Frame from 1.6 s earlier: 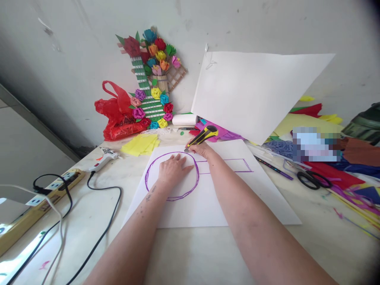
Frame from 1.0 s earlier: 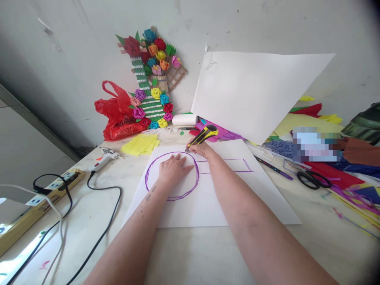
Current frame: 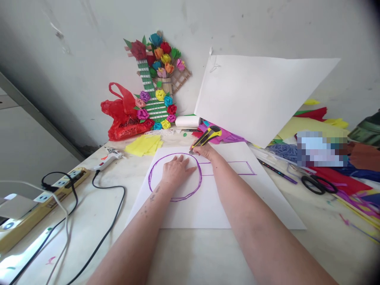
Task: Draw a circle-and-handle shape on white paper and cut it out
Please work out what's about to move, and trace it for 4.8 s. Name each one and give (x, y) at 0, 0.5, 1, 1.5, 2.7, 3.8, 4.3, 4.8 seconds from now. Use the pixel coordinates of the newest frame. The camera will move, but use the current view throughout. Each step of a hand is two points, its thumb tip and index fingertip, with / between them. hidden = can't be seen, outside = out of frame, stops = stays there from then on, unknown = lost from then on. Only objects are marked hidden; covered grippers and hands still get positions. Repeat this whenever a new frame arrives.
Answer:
yellow and black utility knife: (206, 137) (204, 137) (201, 136) (198, 135) (196, 137) (215, 139) (201, 137) (197, 138)
white paper with purple circle-and-handle drawing: (208, 184) (208, 184) (208, 184) (208, 184) (208, 184) (213, 193) stops
left hand: (195, 167)/(190, 163) (195, 167)/(190, 162) (195, 167)/(189, 164) (195, 167)/(189, 164) (195, 167)/(189, 163) (199, 175)/(193, 166) (200, 172)/(191, 166) (197, 171)/(191, 167)
right hand: (195, 150)/(191, 149) (193, 151)/(190, 150) (191, 150)/(188, 149) (189, 149)/(188, 149) (180, 149)/(181, 147) (196, 145)/(201, 150) (185, 149)/(183, 147) (181, 151)/(183, 150)

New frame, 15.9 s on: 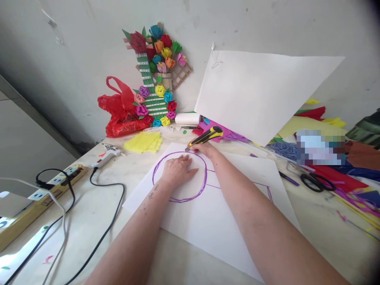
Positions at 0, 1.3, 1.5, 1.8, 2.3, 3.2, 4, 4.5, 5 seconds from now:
yellow and black utility knife: (206, 137) (207, 137) (208, 137) (208, 137) (209, 136) (209, 136) (212, 135) (214, 135) (227, 135)
right hand: (191, 148)/(189, 147) (194, 148)/(191, 147) (194, 148)/(191, 147) (195, 149)/(192, 147) (195, 149)/(192, 147) (196, 148)/(194, 147) (197, 146)/(195, 145) (198, 143)/(196, 143) (208, 144)/(207, 143)

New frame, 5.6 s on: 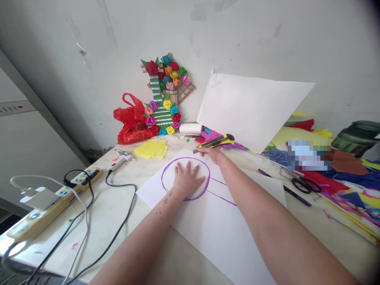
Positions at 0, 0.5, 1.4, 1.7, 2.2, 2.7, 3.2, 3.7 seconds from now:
yellow and black utility knife: (215, 142) (201, 142) (192, 143) stops
left hand: (204, 177)/(197, 165) (197, 173)/(189, 168) (195, 173)/(189, 167) (195, 173)/(189, 167) (195, 173)/(189, 168) (190, 172)/(189, 170) (184, 169)/(188, 169) (186, 170)/(188, 170)
right hand: (200, 149)/(199, 149) (186, 152)/(186, 151) (179, 156)/(178, 154) stops

